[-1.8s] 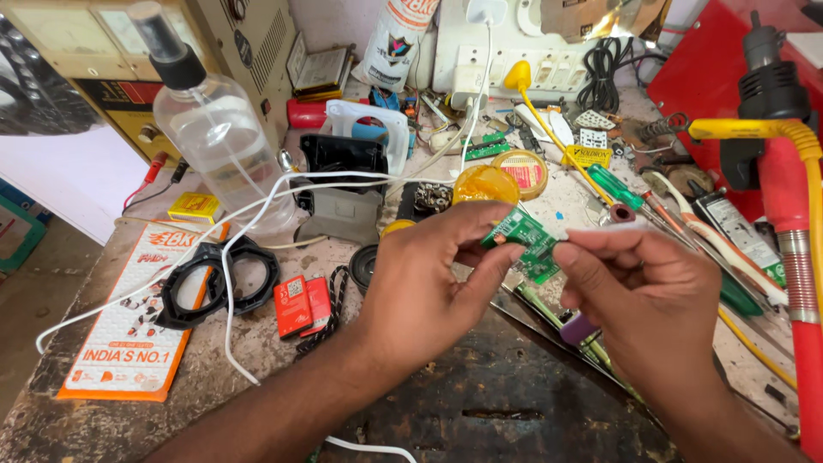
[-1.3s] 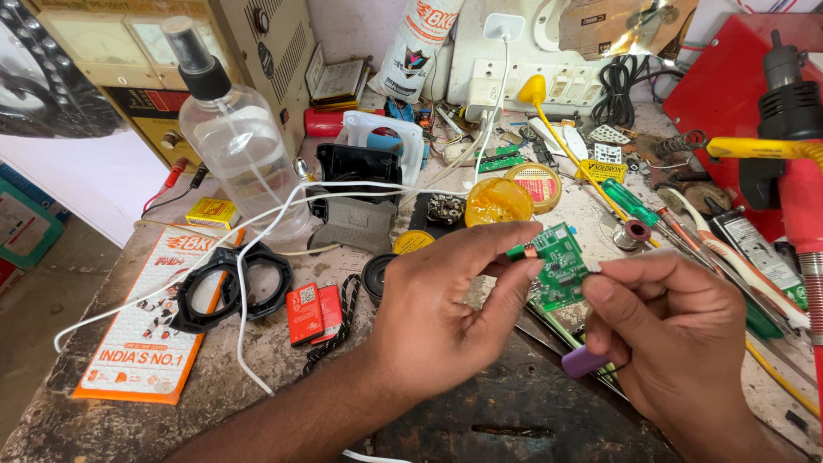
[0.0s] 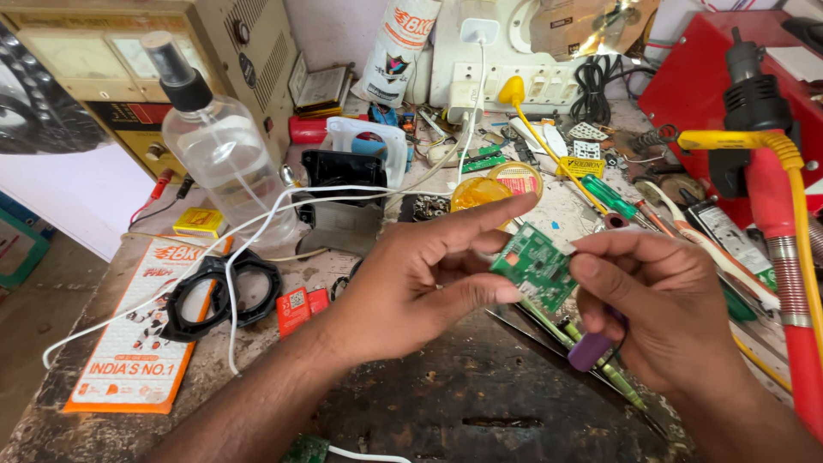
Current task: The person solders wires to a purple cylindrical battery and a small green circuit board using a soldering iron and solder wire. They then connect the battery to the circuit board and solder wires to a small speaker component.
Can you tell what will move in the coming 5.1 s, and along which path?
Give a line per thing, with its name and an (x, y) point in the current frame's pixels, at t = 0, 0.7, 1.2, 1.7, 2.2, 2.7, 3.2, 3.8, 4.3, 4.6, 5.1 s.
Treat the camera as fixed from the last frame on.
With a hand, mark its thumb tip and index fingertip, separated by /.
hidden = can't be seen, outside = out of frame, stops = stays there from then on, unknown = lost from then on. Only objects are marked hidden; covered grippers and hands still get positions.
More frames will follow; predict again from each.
small green circuit board with battery leads: (536, 268) (534, 279) (536, 279) (538, 281) (540, 285) (541, 278) (537, 314) (539, 316) (496, 230) (435, 171) (408, 158)
purple cylindrical battery: (592, 347) hidden hidden hidden hidden hidden hidden hidden (542, 327) (420, 250) (400, 256)
short thin wire: hidden hidden hidden hidden hidden hidden hidden hidden hidden (440, 294) (444, 262)
left hand: (508, 295)/(525, 197) (527, 320)/(538, 245) (527, 321)/(540, 242) (531, 323)/(544, 245) (534, 327)/(549, 253) (544, 310)/(549, 233) (535, 301)/(544, 271) (536, 316)/(541, 284) (493, 256)/(500, 185) (427, 188)/(419, 119) (373, 161)/(383, 100)
right hand: (587, 266)/(580, 253) (563, 284)/(572, 271) (558, 301)/(558, 285) (556, 300)/(588, 278) (556, 304)/(602, 291) (568, 295)/(578, 281) (561, 293)/(572, 269) (553, 312)/(592, 301) (553, 266)/(540, 244) (482, 286)/(479, 270) (473, 267)/(469, 261)

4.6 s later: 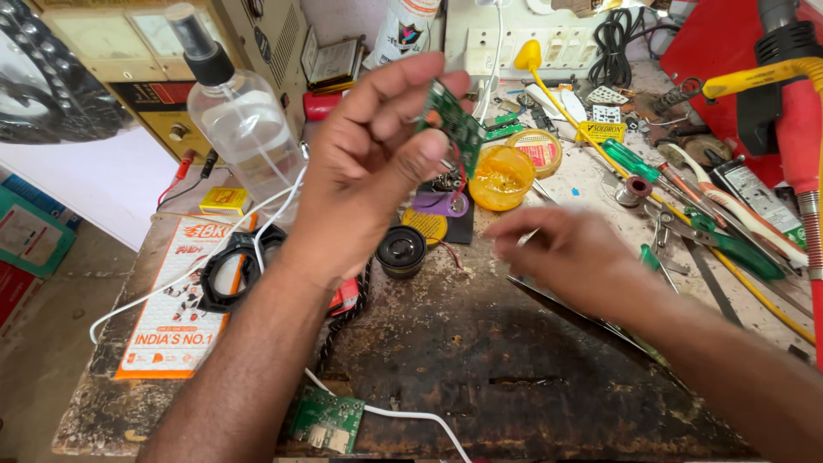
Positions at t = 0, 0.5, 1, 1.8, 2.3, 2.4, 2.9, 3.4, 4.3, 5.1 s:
small green circuit board with battery leads: (453, 126) (428, 114) (416, 135) (483, 294) (486, 260) stops
purple cylindrical battery: (440, 205) (425, 211) (378, 230) (516, 368) (499, 343) stops
short thin wire: (457, 258) (459, 227) (464, 243) (489, 228) (492, 215) (487, 213) (506, 199) (521, 215) (515, 195) (484, 173)
green-handled wire cutter: (727, 244) (727, 244) (727, 244) (727, 244) (727, 244) (727, 244) (727, 244) (727, 244) (701, 210) (485, 197)
left hand: (445, 143)/(435, 72) (390, 115)/(397, 54) (376, 104)/(410, 69) (480, 294)/(503, 275) (474, 242)/(443, 199) (464, 208)/(457, 202) (494, 201)/(505, 191) (513, 225)/(519, 214) (491, 201)/(505, 193) (474, 176)/(477, 171)
right hand: (498, 248)/(494, 234) (489, 230)/(485, 224) (504, 245)/(491, 242) (509, 236)/(515, 238) (513, 213)/(509, 222) (513, 215)/(509, 224) (515, 221)/(511, 213) (531, 226)/(538, 206) (712, 225)/(723, 206) (483, 280)/(529, 155)

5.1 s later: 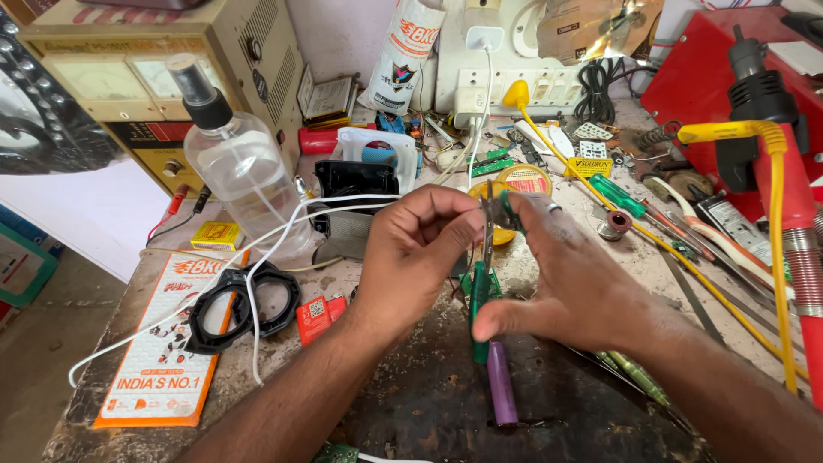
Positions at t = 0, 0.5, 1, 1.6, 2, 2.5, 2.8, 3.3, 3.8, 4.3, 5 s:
green-handled wire cutter: (487, 244) (525, 244) (514, 246) (514, 244) (514, 244) (514, 242) (508, 244) (505, 244) (505, 245) (509, 243) (622, 261)
left hand: (475, 221)/(478, 216) (478, 222)/(483, 214) (478, 226)/(481, 220) (477, 227)/(478, 220) (473, 227)/(474, 226) (473, 228)/(477, 224) (468, 222)/(472, 222) (463, 229)/(473, 225) (462, 231)/(473, 227) (457, 226)/(474, 216) (480, 222)/(484, 224)
right hand: (485, 322)/(526, 198) (524, 295)/(536, 215) (513, 291)/(531, 208) (517, 287)/(531, 223) (517, 285)/(536, 218) (517, 278)/(542, 221) (513, 277)/(541, 222) (510, 280)/(537, 225) (510, 280)/(537, 226) (519, 284)/(530, 244) (599, 303)/(661, 251)

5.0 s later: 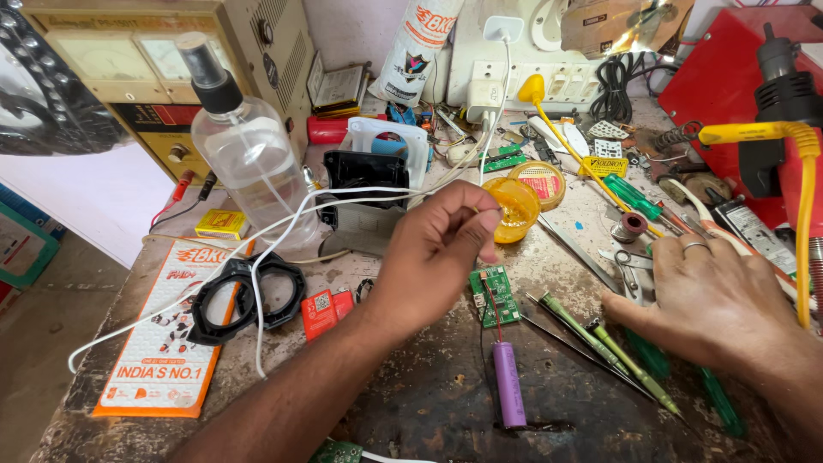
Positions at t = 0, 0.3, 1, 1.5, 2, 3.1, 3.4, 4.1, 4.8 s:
short thin wire: (500, 211) (480, 207) (496, 219) (510, 230) (516, 230) (521, 229) (514, 228) (505, 229) (503, 223)
green-handled wire cutter: (639, 261) (648, 263) (689, 270) stops
small round yellow flux tin: hidden hidden (445, 256) (541, 236) (547, 248) (544, 246) (572, 250) (559, 272) (559, 272)
yellow soldering iron: (746, 132) (746, 132) (746, 132) (746, 132) (746, 132) (746, 132) (746, 132) (759, 132) (634, 182)
left hand: (495, 217)/(498, 219) (470, 208)/(479, 212) (446, 194)/(446, 199) (495, 233)/(500, 224) (504, 237)/(499, 225) (508, 235)/(506, 223) (499, 228)/(496, 220) (497, 228)/(490, 226) (491, 232)/(487, 227)
right hand: (611, 303)/(676, 252) (640, 252)/(658, 243) (452, 289)/(418, 240) (567, 264)/(537, 199) (585, 259)/(533, 215) (562, 282)/(545, 209) (561, 276)/(551, 231) (703, 134)/(722, 136) (618, 239)/(612, 193)

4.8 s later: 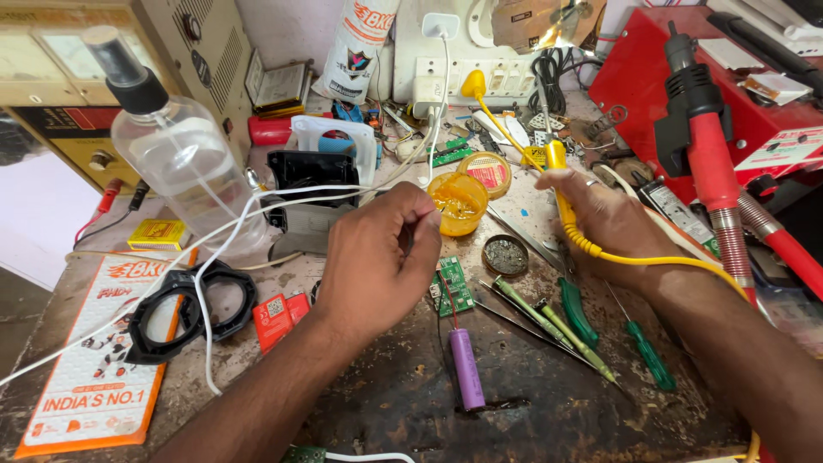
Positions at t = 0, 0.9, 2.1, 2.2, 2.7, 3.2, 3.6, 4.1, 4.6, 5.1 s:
short thin wire: (440, 212) (448, 217) (447, 218) (446, 218) (452, 233) stops
yellow soldering iron: (557, 165) (738, 216) (726, 213) (736, 215) (692, 298) (672, 294) stops
left hand: (429, 222)/(425, 218) (432, 219)/(430, 214) (433, 218)/(432, 213) (431, 224)/(431, 222) (434, 239)/(436, 237) (439, 236)/(439, 235) (428, 246)/(433, 240) stops
right hand: (554, 222)/(545, 178) (730, 208)/(739, 208) (729, 209)/(729, 206) (758, 212)/(747, 210) (705, 296)/(702, 290) (692, 298)/(698, 289) (692, 299)/(702, 291) (689, 301)/(706, 292) (685, 302)/(710, 294) (677, 303)/(707, 294)

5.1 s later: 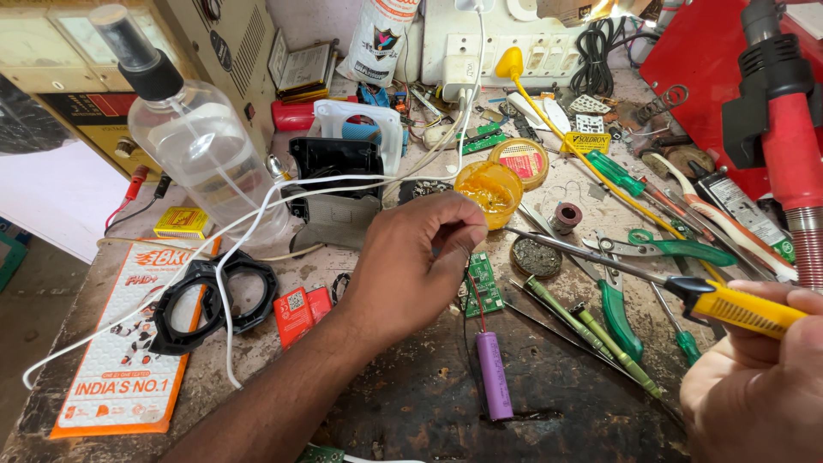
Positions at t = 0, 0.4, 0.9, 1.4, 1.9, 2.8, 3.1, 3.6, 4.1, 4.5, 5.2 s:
short thin wire: (492, 229) (494, 228) (495, 230) (429, 219) (462, 231) (518, 251) (535, 272) (565, 297) hidden hidden hidden
yellow soldering iron: (739, 306) (748, 306) (754, 305) (665, 192) (402, 221) (623, 221) (647, 223) (671, 243) (654, 218) (712, 192) (738, 279)
small round black speaker: hidden hidden hidden (390, 296) (370, 291) (548, 281) (574, 282) (606, 318) (589, 310) (605, 295) (607, 313)
left hand: (461, 243)/(470, 237) (470, 231)/(473, 234) (472, 234)/(472, 235) (422, 225)/(418, 232) (332, 260)/(336, 266) (503, 245)/(510, 255) (523, 265)/(528, 274) (564, 286)/(566, 301) (557, 291)/(562, 292) (562, 299)/(553, 292) (594, 296)/(580, 284)
right hand: (745, 315)/(784, 306) (734, 314)/(784, 306) (734, 314)/(792, 305) (600, 242)/(653, 187) (389, 324)/(383, 233) (534, 305)/(592, 246) (571, 308)/(614, 247) (619, 341)/(638, 272) (611, 338)/(627, 242) (651, 272)/(671, 203) (647, 318)/(711, 279)

